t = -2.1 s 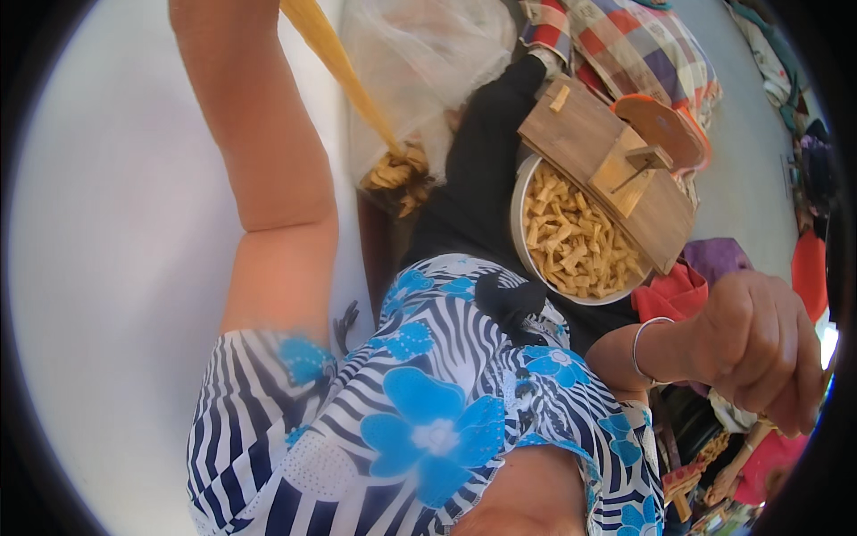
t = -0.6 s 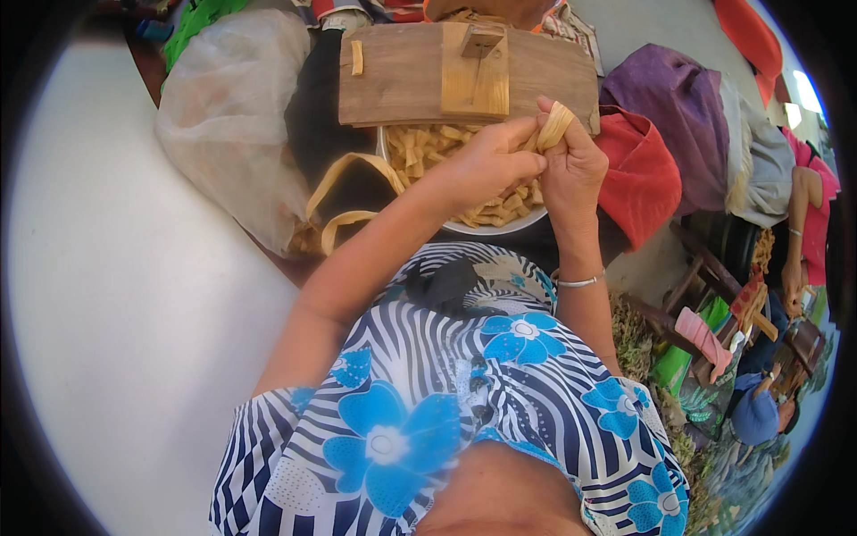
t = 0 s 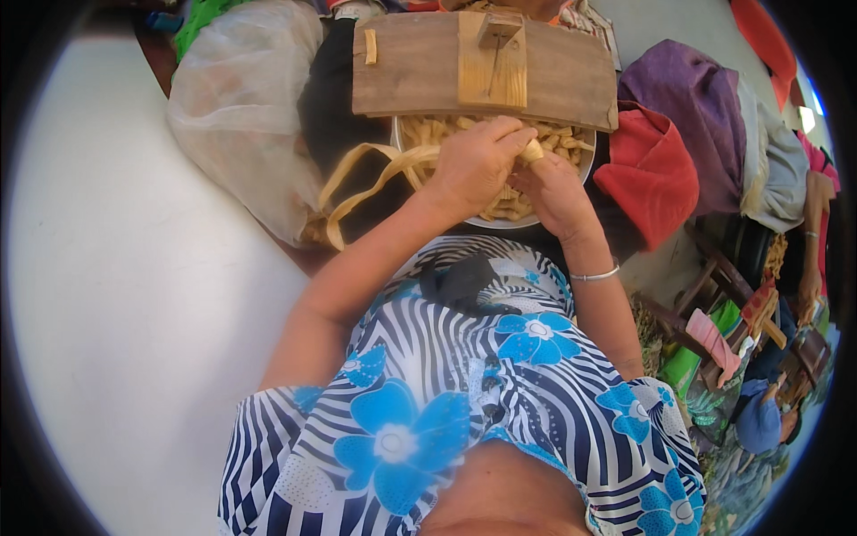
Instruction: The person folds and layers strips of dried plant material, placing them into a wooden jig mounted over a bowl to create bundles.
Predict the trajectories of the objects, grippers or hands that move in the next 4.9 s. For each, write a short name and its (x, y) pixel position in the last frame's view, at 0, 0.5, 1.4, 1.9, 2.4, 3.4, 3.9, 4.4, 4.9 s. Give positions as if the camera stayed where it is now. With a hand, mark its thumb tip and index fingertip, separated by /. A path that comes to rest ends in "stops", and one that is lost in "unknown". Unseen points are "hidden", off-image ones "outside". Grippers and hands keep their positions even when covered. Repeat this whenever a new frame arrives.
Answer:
long pale yellow strip: (415, 157) (407, 176) (369, 138) (400, 189) (350, 162) (365, 151) (361, 150) (360, 152) (493, 79)
left hand: (516, 154)/(530, 130) (520, 122)/(516, 131) (481, 102)/(480, 98) (460, 64)/(454, 60) (482, 109)/(463, 116) (485, 181)/(495, 160) (506, 136)/(502, 139) (483, 162)/(479, 153) (473, 68)/(473, 72)
right hand: (524, 146)/(509, 154) (535, 138)/(530, 132) (527, 97)/(518, 96) (527, 77)/(527, 75) (510, 120)/(519, 134) (494, 171)/(479, 174) (516, 149)/(513, 139) (551, 118)/(543, 102) (526, 81)/(520, 79)

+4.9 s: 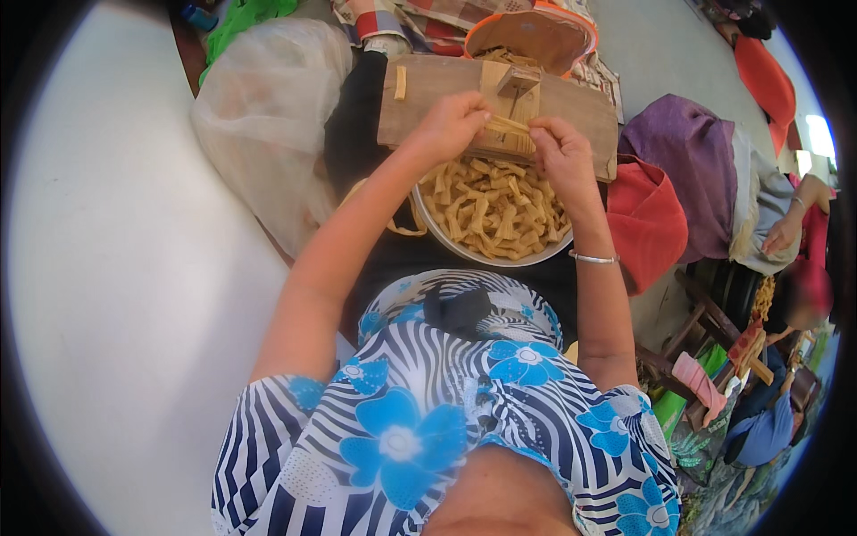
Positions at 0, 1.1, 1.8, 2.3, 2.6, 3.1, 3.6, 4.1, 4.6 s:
long pale yellow strip: (506, 127) (564, 232) (527, 223) (529, 233) (534, 217) (534, 187) (521, 213) (521, 188) (509, 192)
left hand: (490, 116)/(489, 119) (533, 207)/(546, 212) (498, 233)/(497, 232) (492, 214)/(482, 215) (520, 172)/(519, 193) (518, 205)/(527, 195) (513, 223)/(524, 199) (512, 195)/(517, 215) (492, 195)/(478, 202)
right hand: (535, 131)/(530, 129) (541, 228)/(527, 207) (581, 210)/(577, 172) (556, 223)/(551, 230) (514, 214)/(494, 219) (534, 180)/(535, 166) (522, 205)/(505, 196) (534, 189)/(531, 184) (530, 203)/(528, 183)

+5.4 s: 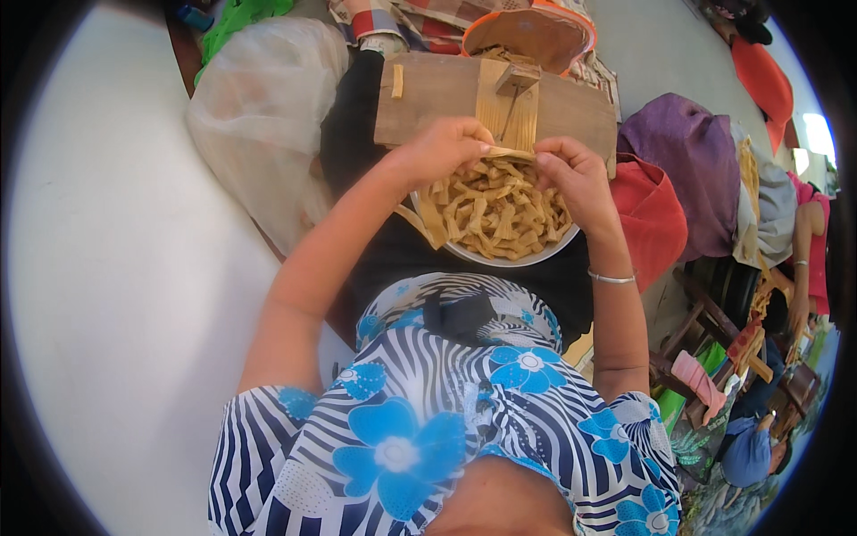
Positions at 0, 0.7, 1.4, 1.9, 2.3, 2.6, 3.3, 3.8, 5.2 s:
long pale yellow strip: (506, 154) (491, 124) (499, 199) (513, 250) (539, 173) (522, 199) (518, 185) (510, 196) (500, 179)
left hand: (491, 148)/(489, 156) (490, 142)/(495, 137) (500, 220)/(498, 224) (529, 189)/(526, 203) (530, 200)/(538, 199) (500, 204)/(507, 194) (503, 179)/(503, 182) (498, 196)/(495, 192) (506, 192)/(502, 189)
right hand: (540, 159)/(533, 156) (534, 189)/(524, 172) (535, 213)/(541, 174) (508, 256)/(490, 254) (535, 182)/(535, 157) (520, 201)/(513, 203) (533, 189)/(530, 180) (520, 188)/(509, 176) (529, 211)/(531, 210)

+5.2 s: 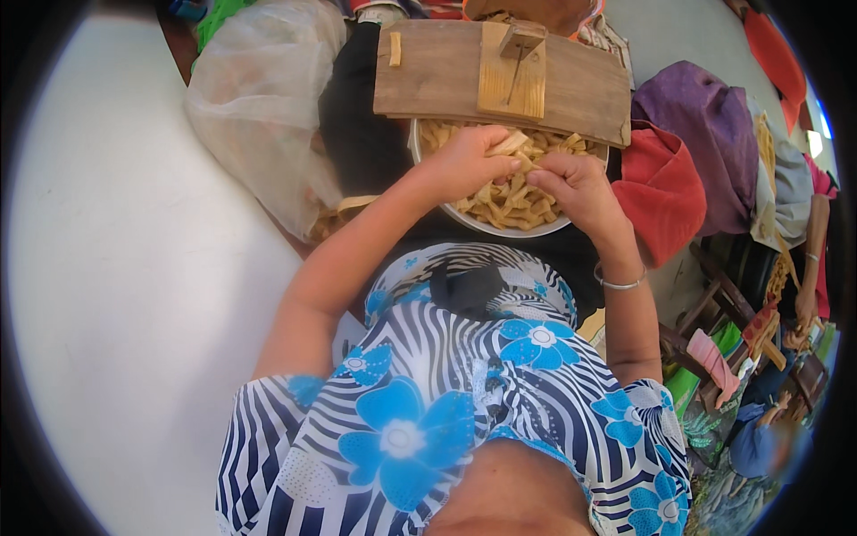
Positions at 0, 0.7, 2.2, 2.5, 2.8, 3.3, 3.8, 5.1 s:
long pale yellow strip: (509, 145) (536, 243) (547, 158) (517, 169) (532, 142) (503, 97) (526, 149) (535, 182)
left hand: (515, 159)/(512, 155) (548, 146)/(544, 170) (526, 168)/(522, 173) (495, 175)/(496, 167) (515, 139)/(514, 144) (485, 74)/(482, 74) (526, 152)/(517, 161) (537, 189)/(537, 173)
right hand: (540, 178)/(543, 177) (540, 266)/(531, 261) (560, 153)/(556, 146) (572, 144)/(563, 122) (549, 141)/(542, 138) (537, 97)/(537, 90) (533, 135)/(540, 139) (533, 182)/(522, 174)

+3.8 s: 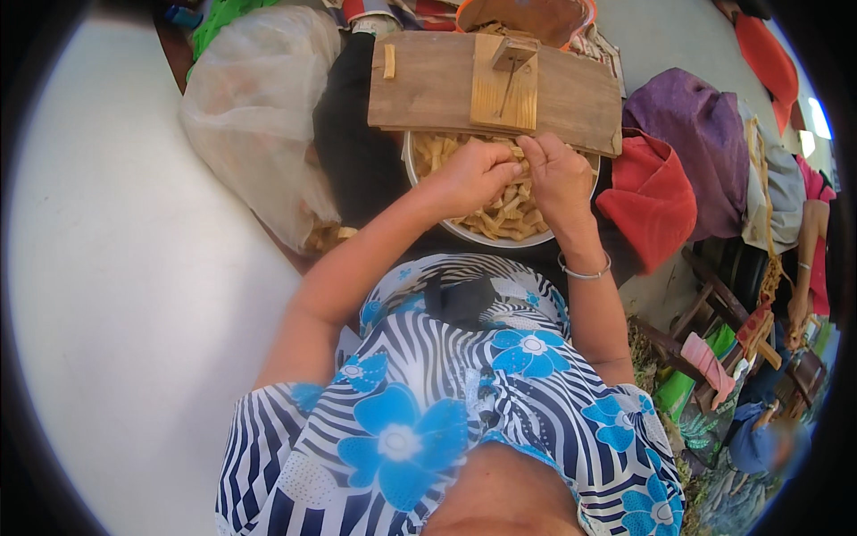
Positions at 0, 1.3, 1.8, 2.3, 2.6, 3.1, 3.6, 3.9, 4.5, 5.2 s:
long pale yellow strip: (517, 161) (526, 193) (503, 180) (523, 164) (525, 149) (506, 101) (429, 217) (556, 173) (529, 169) (528, 159)
left hand: (517, 164)/(508, 173) (528, 200)/(527, 184) (483, 193)/(480, 192) (497, 168)/(496, 160) (508, 147)/(505, 147) (483, 92)/(479, 92) (508, 143)/(501, 154) (521, 143)/(530, 164) (509, 173)/(518, 158) (514, 174)/(513, 174)
right hand: (523, 146)/(531, 150) (524, 194)/(513, 185) (560, 174)/(558, 160) (550, 174)/(549, 166) (545, 147)/(536, 143) (536, 104)/(533, 100) (520, 135)/(522, 141) (534, 170)/(514, 162) (531, 170)/(526, 174) (535, 167)/(533, 156)

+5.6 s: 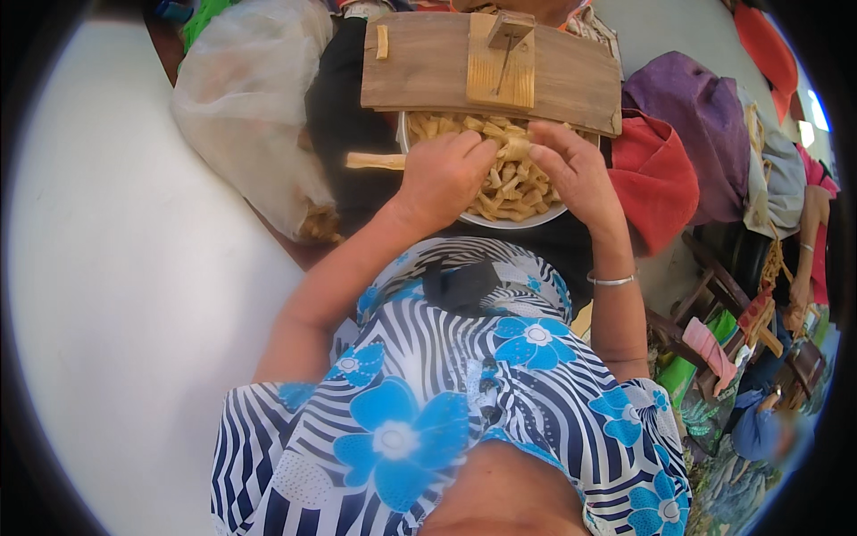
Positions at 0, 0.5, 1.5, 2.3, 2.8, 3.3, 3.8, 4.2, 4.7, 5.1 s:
long pale yellow strip: (512, 149) (506, 123) (501, 80) (488, 110) (473, 127) (483, 166) (507, 157) (509, 164) (504, 153) (512, 158)
left hand: (486, 162)/(486, 157) (486, 140)/(483, 148) (485, 72)/(479, 77) (444, 99)/(483, 102) (451, 127)/(463, 108) (480, 162)/(482, 149) (505, 164)/(499, 161) (509, 163)/(500, 155) (498, 156)/(500, 144) (497, 160)/(492, 155)
right hand: (544, 146)/(541, 135) (564, 130)/(568, 106) (528, 89)/(529, 86) (555, 109)/(542, 99) (534, 140)/(528, 123) (496, 168)/(491, 154) (523, 150)/(521, 145) (519, 157)/(511, 151) (513, 163)/(505, 154) (524, 168)/(510, 161)

